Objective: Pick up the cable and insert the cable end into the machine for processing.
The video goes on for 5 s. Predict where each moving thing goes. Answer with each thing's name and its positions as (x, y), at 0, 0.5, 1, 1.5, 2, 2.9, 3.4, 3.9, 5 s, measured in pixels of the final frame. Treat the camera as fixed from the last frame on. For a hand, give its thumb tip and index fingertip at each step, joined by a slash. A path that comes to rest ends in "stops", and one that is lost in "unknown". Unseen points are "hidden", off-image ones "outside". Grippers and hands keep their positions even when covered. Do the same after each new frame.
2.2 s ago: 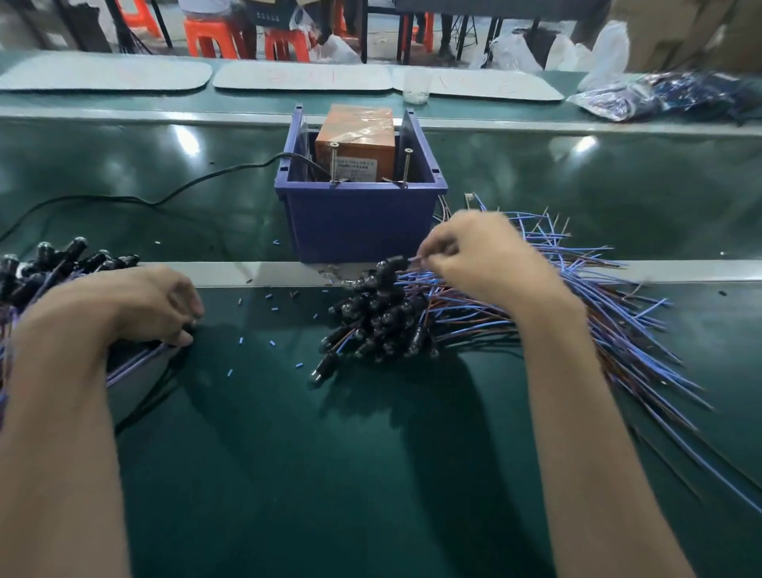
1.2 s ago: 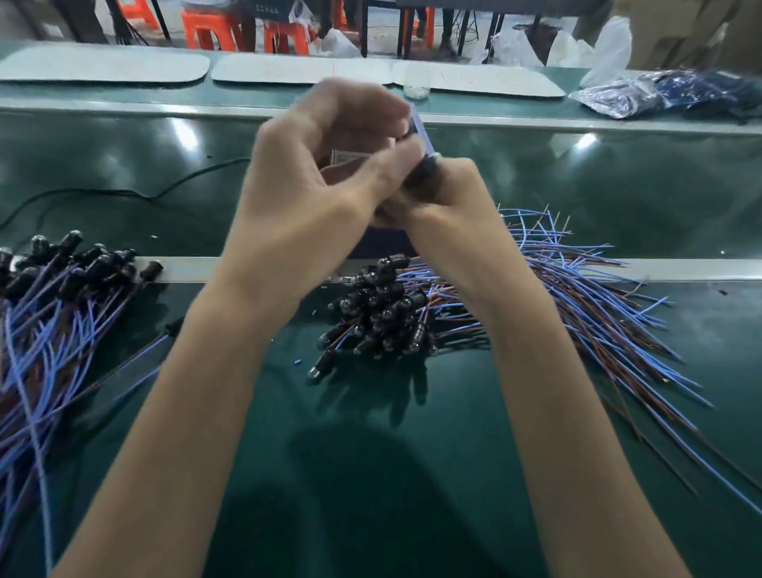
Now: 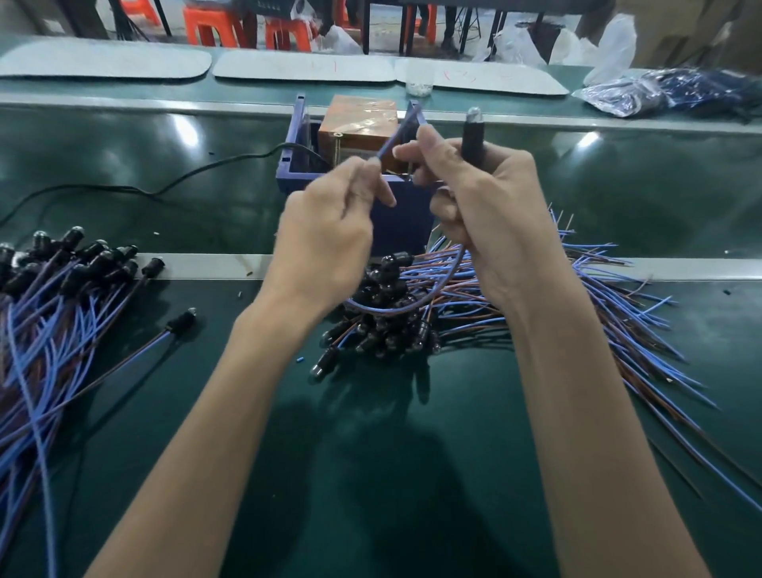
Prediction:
blue and brown cable with black bulb socket: (399, 310) (401, 312) (414, 326) (408, 325) (391, 305) (397, 309) (398, 310) (398, 309) (392, 303)
left hand: (371, 155)/(389, 196) (397, 188)/(407, 237) (394, 156)/(403, 177) (386, 131)/(408, 132) (289, 162)/(311, 131) (303, 199)/(320, 182) (296, 199)/(320, 181) (292, 200)/(318, 185) (288, 192)/(319, 190)
right hand: (420, 136)/(400, 163) (445, 129)/(448, 143) (405, 153)/(403, 160) (371, 194)/(381, 192) (439, 148)/(443, 154) (456, 199)/(440, 185) (451, 191)/(440, 188) (446, 189)/(437, 190) (452, 193)/(437, 193)

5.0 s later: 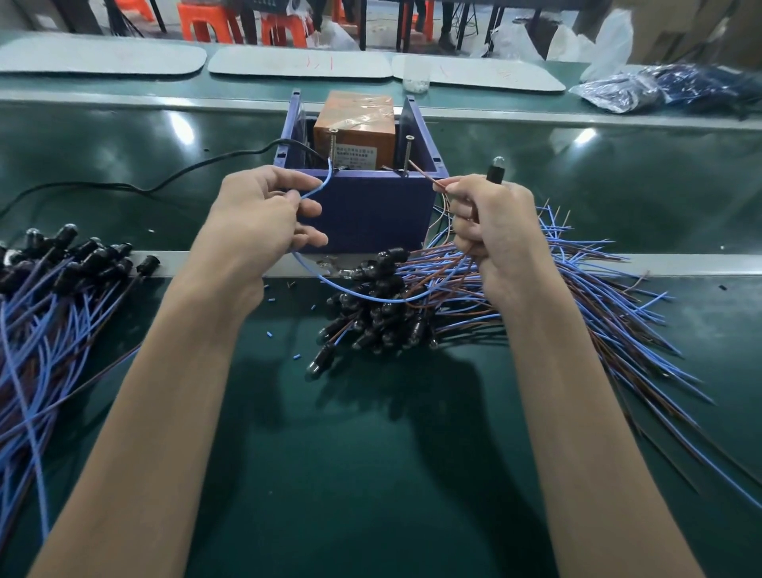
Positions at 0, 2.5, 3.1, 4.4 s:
blue and brown cable with black bulb socket: (391, 300) (548, 120) (420, 258) hidden
blue and brown cable with black bulb socket: (101, 372) (154, 352) (216, 319) (359, 249)
left hand: (285, 190)/(317, 187) (214, 329)/(212, 310) (299, 268)/(297, 257) (214, 152)/(192, 152)
right hand: (450, 190)/(435, 190) (518, 103)/(507, 97) (443, 267)/(391, 255) (450, 134)/(449, 166)

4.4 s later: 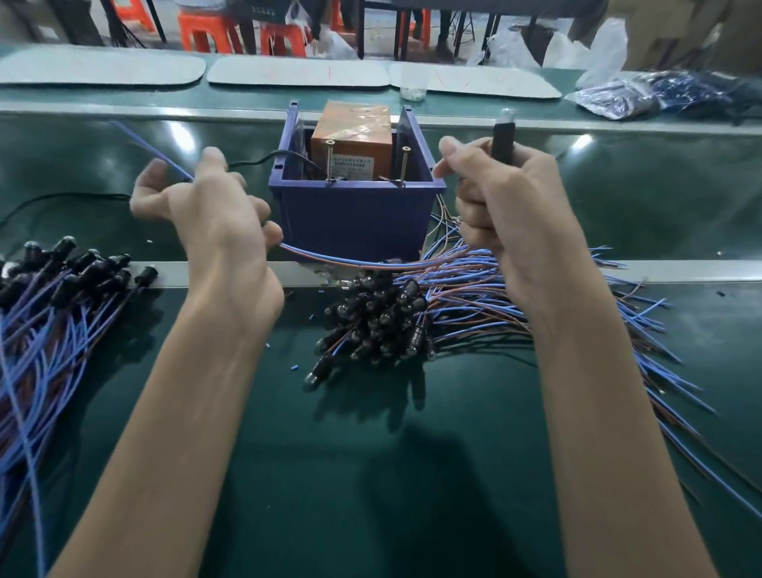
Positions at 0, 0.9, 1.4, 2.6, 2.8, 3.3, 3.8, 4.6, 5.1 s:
blue and brown cable with black bulb socket: (351, 262) (399, 333) (398, 333) (404, 334) (390, 308) stops
left hand: (209, 164)/(188, 164) (398, 206)/(404, 254) (361, 174)/(376, 196) (372, 166)/(406, 152) (282, 154)/(317, 165) (292, 198)/(311, 175) (291, 203)/(313, 188) (288, 207)/(323, 197) (290, 206)/(325, 196)
right hand: (443, 145)/(442, 176) (442, 138)/(444, 153) (421, 169)/(406, 178) (373, 198)/(380, 201) (412, 175)/(416, 175) (439, 205)/(427, 191) (435, 202)/(422, 193) (437, 212)/(422, 201) (442, 210)/(425, 203)

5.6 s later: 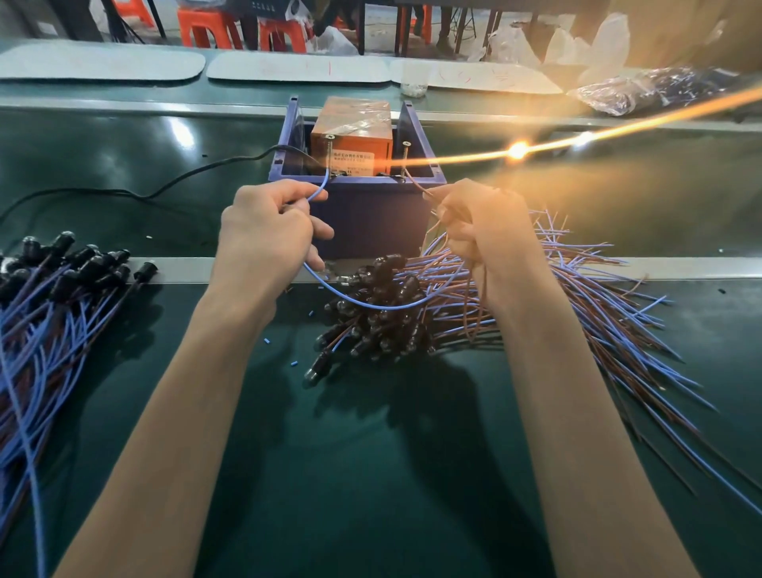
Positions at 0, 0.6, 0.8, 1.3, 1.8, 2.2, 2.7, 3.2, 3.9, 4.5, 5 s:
blue and brown cable with black bulb socket: (393, 307) (391, 311) (391, 313) (394, 328) (409, 320) (497, 264) (527, 148) (429, 264) hidden hidden hidden
blue and brown cable with black bulb socket: (100, 328) (100, 328) (100, 328) (100, 328) (100, 328) (100, 328) (100, 328) (137, 275) (210, 171) (371, 188) (403, 285)
left hand: (290, 201)/(324, 190) (294, 202)/(328, 193) (297, 203)/(331, 194) (320, 215)/(342, 221) (330, 264)/(341, 287) (355, 271)/(340, 309) (364, 283)/(344, 310) (256, 284)/(235, 291) (239, 189)/(222, 166) (276, 125)/(301, 140) (270, 152)/(267, 130)
right hand: (441, 206)/(425, 202) (442, 211)/(424, 204) (441, 210)/(423, 204) (473, 156)/(435, 217) (509, 154)/(481, 193) (544, 126)/(550, 121) (513, 143)/(516, 127) (441, 268)/(403, 266) (372, 194)/(363, 226) (491, 66)/(415, 118) (469, 141)/(450, 177)

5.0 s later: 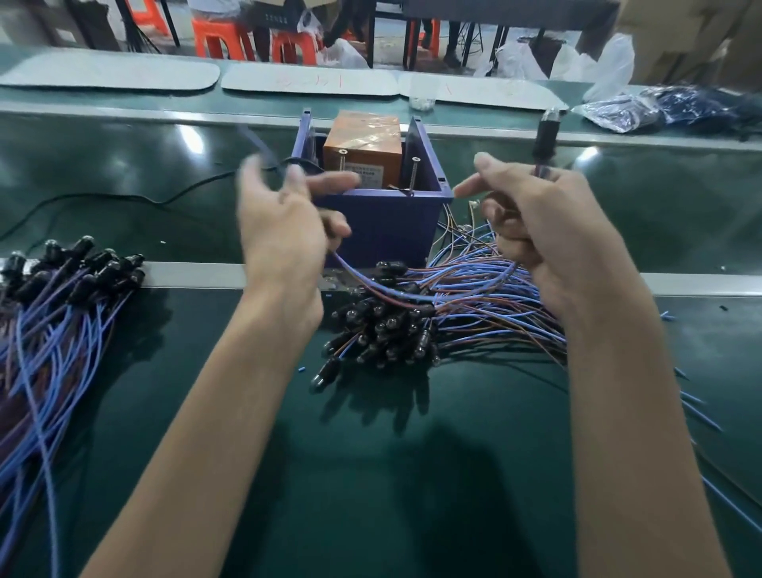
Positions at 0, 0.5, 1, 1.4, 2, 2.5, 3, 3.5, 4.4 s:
blue and brown cable with black bulb socket: (411, 297) (422, 354) (404, 346) (404, 351) (400, 339) (394, 340) (386, 307) (391, 313) (397, 316)
left hand: (287, 168)/(284, 146) (404, 223)/(429, 249) (387, 241)/(412, 250) (389, 245)/(413, 263) (362, 200)/(386, 206) (376, 179)/(386, 170) (291, 186)/(296, 186) (309, 214)/(320, 190) (303, 212)/(329, 194)
right hand: (475, 161)/(456, 194) (421, 208)/(420, 220) (430, 182)/(426, 188) (428, 183)/(427, 186) (412, 195)/(403, 200) (376, 220)/(378, 235) (444, 185)/(425, 201) (448, 207)/(443, 206) (435, 202)/(415, 194)

